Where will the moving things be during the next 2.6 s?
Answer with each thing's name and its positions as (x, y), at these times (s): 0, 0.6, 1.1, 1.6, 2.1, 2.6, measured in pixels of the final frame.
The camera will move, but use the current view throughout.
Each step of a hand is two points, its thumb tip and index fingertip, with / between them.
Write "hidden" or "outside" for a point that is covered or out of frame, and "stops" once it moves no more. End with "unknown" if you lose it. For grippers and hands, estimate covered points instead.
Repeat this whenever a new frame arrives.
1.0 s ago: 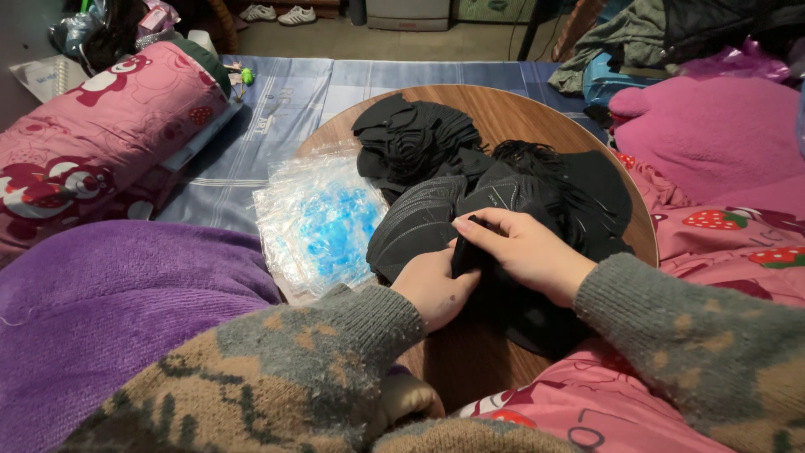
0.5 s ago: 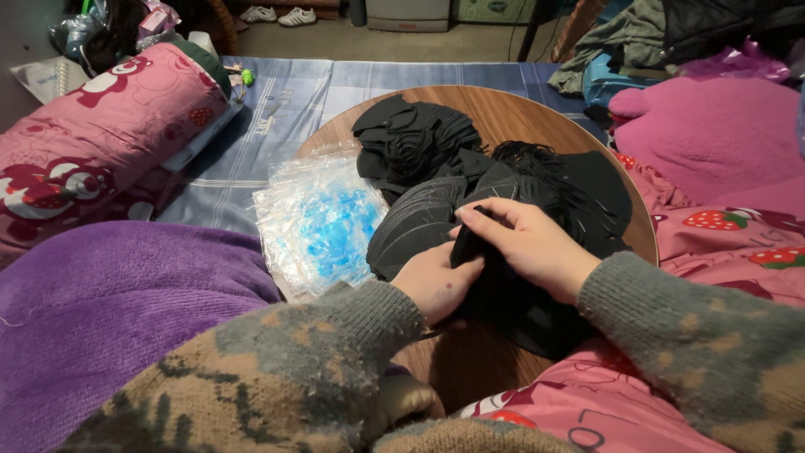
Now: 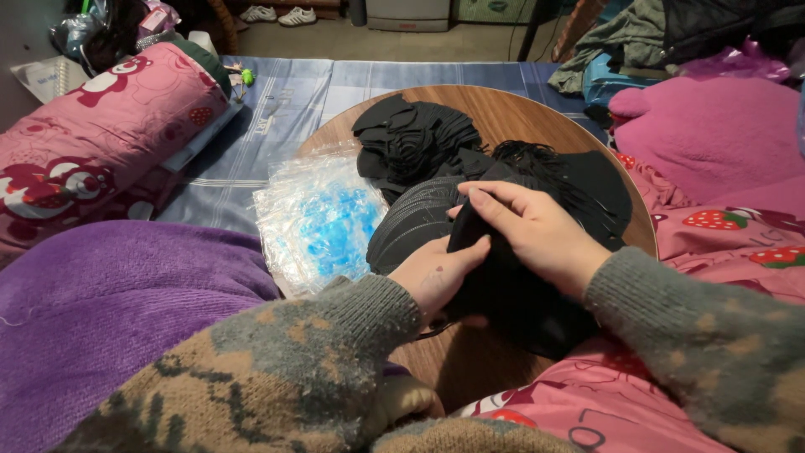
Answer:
small stack of black face masks: (478, 254) (450, 220) (485, 227) (480, 223) stops
left hand: (511, 238)/(501, 260) (457, 189)/(452, 214) (509, 224)/(497, 246) (480, 225)/(474, 200) stops
right hand: (472, 193)/(456, 187) (488, 202)/(488, 167) (478, 199)/(472, 193) (471, 173)/(475, 153) (476, 191)/(474, 157) (475, 192)/(472, 156)

